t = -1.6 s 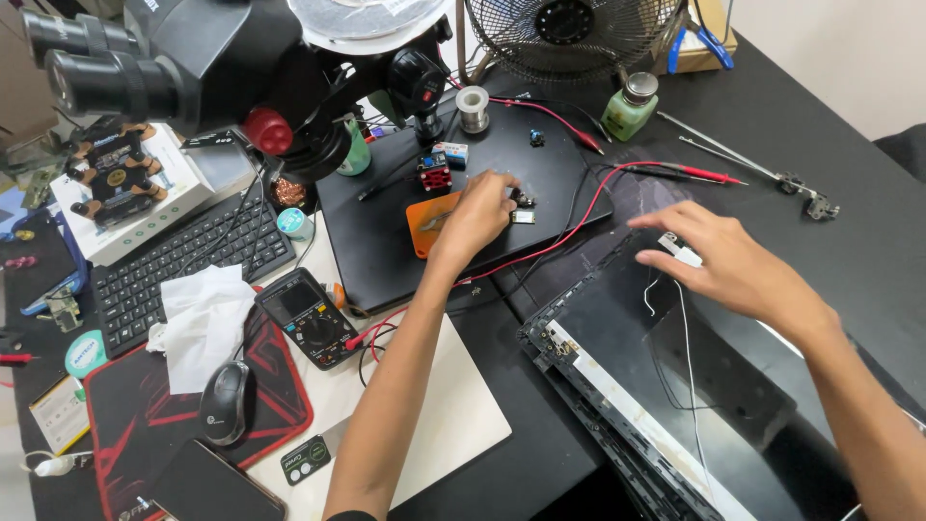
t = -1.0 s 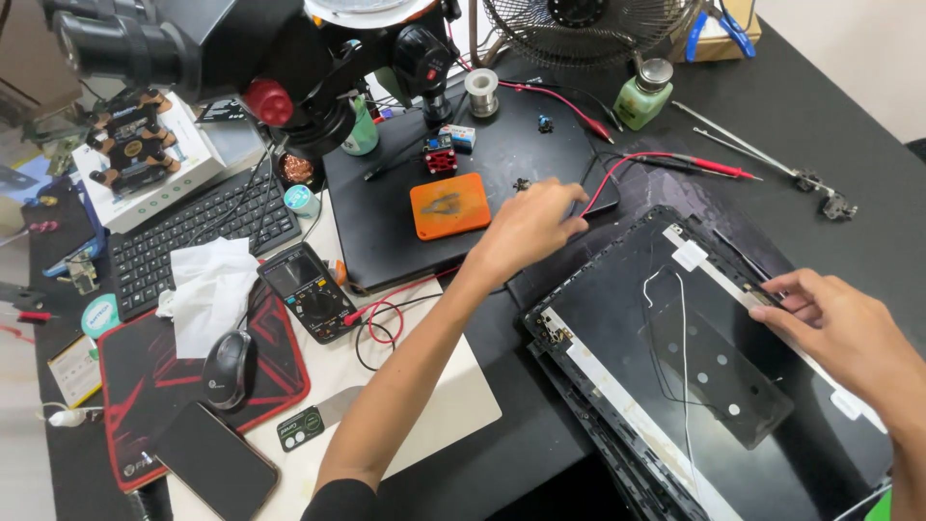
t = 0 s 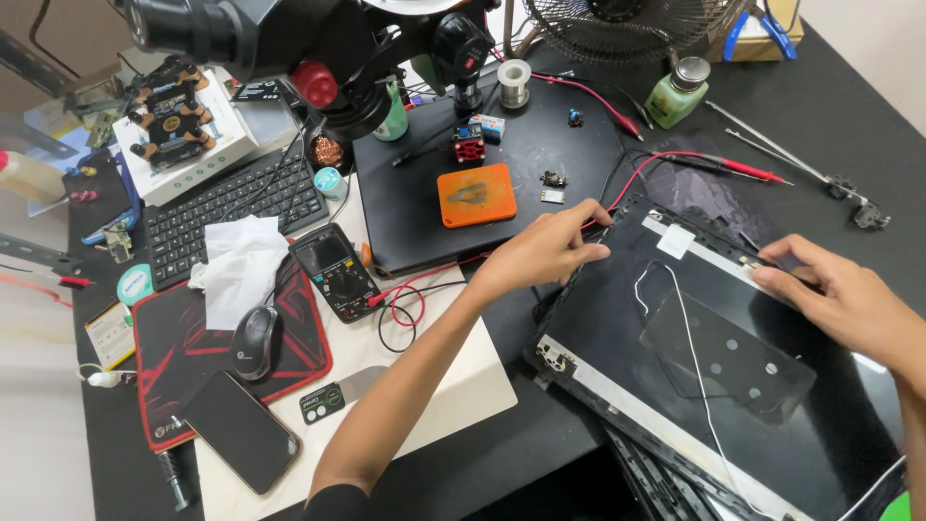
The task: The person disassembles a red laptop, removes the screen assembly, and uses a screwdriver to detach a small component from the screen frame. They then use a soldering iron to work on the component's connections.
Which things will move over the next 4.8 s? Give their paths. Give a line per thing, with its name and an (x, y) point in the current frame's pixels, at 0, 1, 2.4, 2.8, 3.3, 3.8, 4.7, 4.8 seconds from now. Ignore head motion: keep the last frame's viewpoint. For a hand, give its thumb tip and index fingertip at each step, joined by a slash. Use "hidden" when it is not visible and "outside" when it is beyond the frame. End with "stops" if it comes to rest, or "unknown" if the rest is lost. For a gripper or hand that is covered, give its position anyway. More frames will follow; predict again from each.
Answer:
black laptop lid cover with white antenna wire: (716, 362) (697, 385) (809, 367) (809, 367) (809, 367) (809, 367) (821, 376) (823, 378)
black laptop body with screen panel: (658, 475) (658, 475) (658, 475) (658, 475) (658, 475) (658, 475) (772, 488) (770, 490)
slim silver metal precision tool: (755, 247) (755, 247) (858, 279) outside outside outside outside outside
black and blue hand tool: hidden hidden (844, 283) outside outside outside (891, 276) (893, 277)
left hand: (606, 253)/(606, 225) (659, 264)/(650, 230) (730, 389)/(723, 386) (699, 355)/(688, 354) (702, 360)/(692, 365) (700, 344)/(704, 354) (644, 401)/(614, 356) (642, 398)/(625, 365)
right hand: (763, 278)/(766, 267) (705, 280)/(703, 268) (841, 291)/(837, 263) (878, 340)/outside (905, 355)/outside outside (866, 278)/(865, 309) (868, 281)/(871, 308)

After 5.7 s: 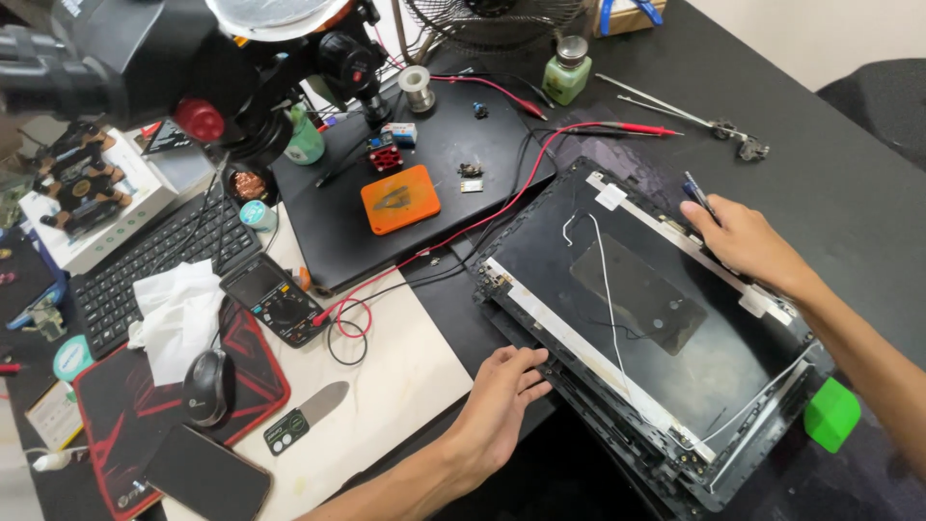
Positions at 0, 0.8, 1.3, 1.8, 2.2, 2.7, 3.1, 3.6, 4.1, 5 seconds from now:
black laptop lid cover with white antenna wire: (647, 307) (767, 260) (782, 252) (786, 234) (786, 234) (786, 234) (808, 236) (814, 245) (803, 240) (833, 237)
black laptop body with screen panel: (600, 412) (700, 341) (705, 327) (713, 314) (713, 314) (713, 314) (738, 313) (738, 302) (733, 296) (753, 296)
green plastic pry card: (832, 414) (832, 414) (832, 414) (832, 414) (737, 395) (744, 387) (750, 374) (756, 367) (745, 362) (705, 352)
slim silver metal precision tool: (721, 226) (833, 190) (866, 182) (845, 175) (825, 169) (861, 255) (897, 341) outside (886, 438) (876, 435)
black and blue hand tool: (703, 205) (823, 174) (860, 176) (835, 167) (812, 159) hidden hidden hidden (778, 383) (801, 389)
left hand: (533, 352)/(528, 354) (626, 296)/(632, 307) (653, 300)/(649, 302) (681, 395)/(705, 375) (703, 428)/(729, 405) (709, 425)/(757, 402) (710, 405)/(755, 380) (707, 387)/(754, 364) (701, 388)/(743, 367) (656, 399)/(682, 382)
right hand: (686, 208)/(704, 232) (807, 181)/(822, 215) (840, 176)/(853, 205) unknown

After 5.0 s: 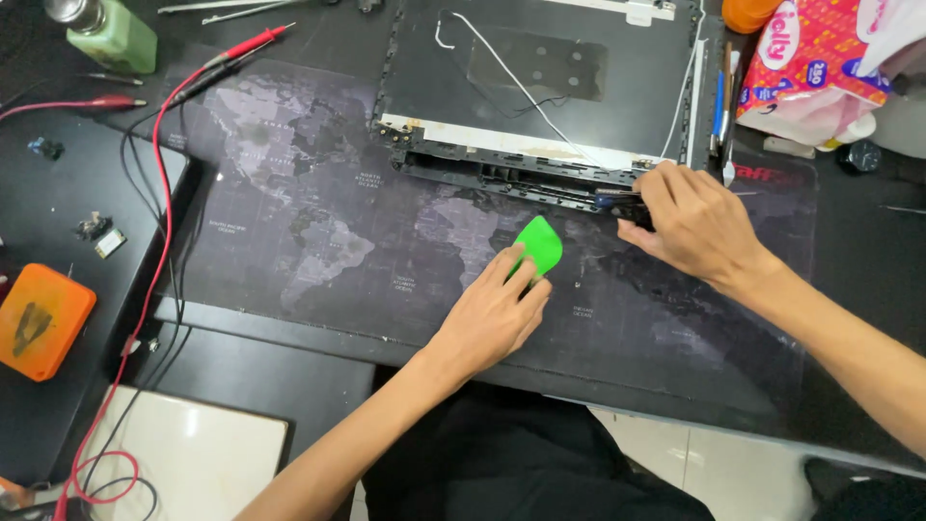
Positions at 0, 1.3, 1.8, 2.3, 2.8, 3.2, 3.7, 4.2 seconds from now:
black laptop lid cover with white antenna wire: (538, 75) (584, 82) (584, 82) (584, 82) (575, 91) (564, 90) (371, 162) (264, 418)
black laptop body with screen panel: (524, 181) (514, 141) stops
green plastic pry card: (537, 246) (793, 208) (793, 208) (793, 208) (793, 208) (793, 208) hidden hidden
slim silver metal precision tool: (687, 197) (768, 171) (760, 180) (767, 157) (772, 151) (761, 151) (597, 41) (318, 156)
black and blue hand tool: (622, 203) (744, 128) (730, 136) (754, 164) (754, 164) (754, 164) hidden hidden
left hand: (540, 304)/(545, 275) (648, 262)/(633, 204) (611, 254)/(607, 226) (449, 134)/(441, 117) (403, 140)/(390, 109) (390, 146)/(385, 113) (228, 261)/(240, 229) outside
right hand: (625, 228)/(649, 194) (755, 137)/(740, 138) (752, 142)/(758, 126) (722, 97)/(728, 85) (715, 97)/(712, 80) (709, 89)/(713, 83) (573, 44)/(574, 40) (324, 173)/(313, 171)

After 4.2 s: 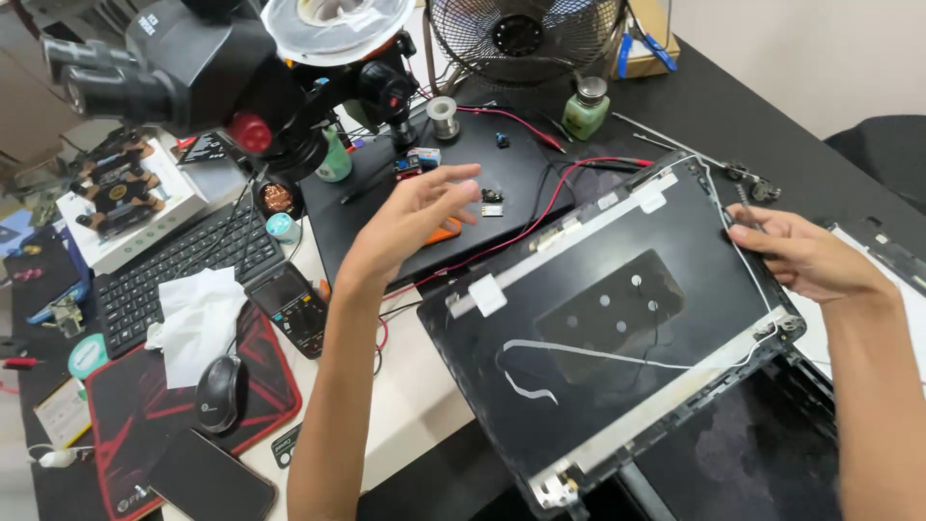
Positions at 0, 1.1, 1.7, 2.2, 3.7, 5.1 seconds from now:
black laptop lid cover with white antenna wire: (611, 330) (533, 276) (531, 265) (529, 253) (517, 198) (518, 247)
slim silver metal precision tool: (748, 214) (633, 187) (632, 143) (661, 111) (600, 140) (596, 147)
left hand: (472, 192)/(481, 174) (521, 209)/(529, 208) (523, 200)/(530, 191) (522, 197)/(528, 190) (511, 177)/(518, 171) (513, 183)/(499, 201)
right hand: (741, 227)/(726, 220) (600, 206)/(609, 208) (618, 153)/(611, 130) (631, 123)/(643, 108) (582, 142)/(603, 134) (580, 156)/(596, 140)

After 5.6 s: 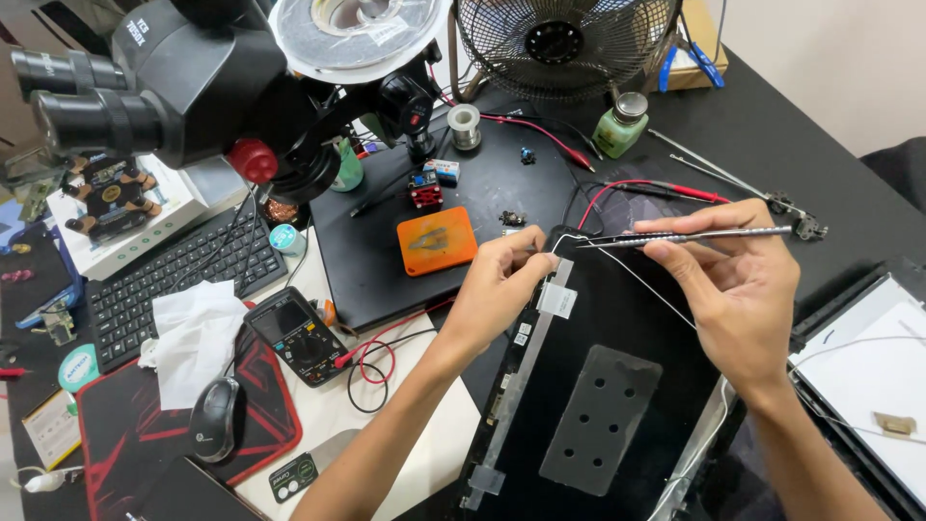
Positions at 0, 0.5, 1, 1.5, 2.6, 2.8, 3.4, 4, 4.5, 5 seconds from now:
slim silver metal precision tool: (683, 237) (696, 237) (702, 239) (706, 241) (672, 248) (682, 244) (680, 235) (685, 240) stops
left hand: (554, 258)/(537, 274) (546, 257)/(564, 231) (550, 249)/(565, 232) (547, 246)/(562, 233) (545, 243)/(544, 248) (544, 239)/(537, 249) (542, 229)/(537, 242) (543, 235)/(536, 247) stops
right hand: (659, 243)/(690, 224) (664, 242)/(697, 222) (666, 244)/(701, 229) (669, 245)/(702, 233) (643, 254)/(670, 239) (650, 249)/(682, 234) (653, 237)/(684, 230) (658, 241)/(690, 236) (651, 249)/(681, 243) (659, 243)/(694, 239)

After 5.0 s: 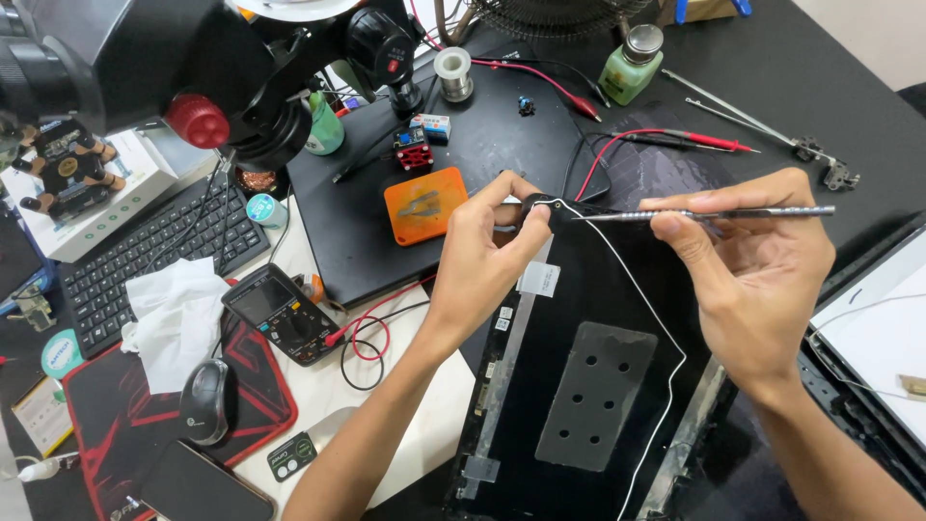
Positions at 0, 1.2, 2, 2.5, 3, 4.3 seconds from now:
black laptop lid cover with white antenna wire: (599, 394) (602, 399) (602, 396) (604, 401) (625, 374) (551, 278)
slim silver metal precision tool: (705, 214) (686, 231) (688, 229) (666, 238) (688, 225) (789, 292)
left hand: (546, 210)/(537, 219) (544, 211)/(535, 226) (550, 210)/(548, 223) (555, 215)/(548, 228) (526, 213)/(524, 224) (380, 159)/(387, 177)
right hand: (670, 216)/(710, 211) (651, 238)/(683, 221) (653, 228)/(686, 224) (636, 242)/(662, 226) (659, 237)/(686, 216) (852, 281)/(815, 293)

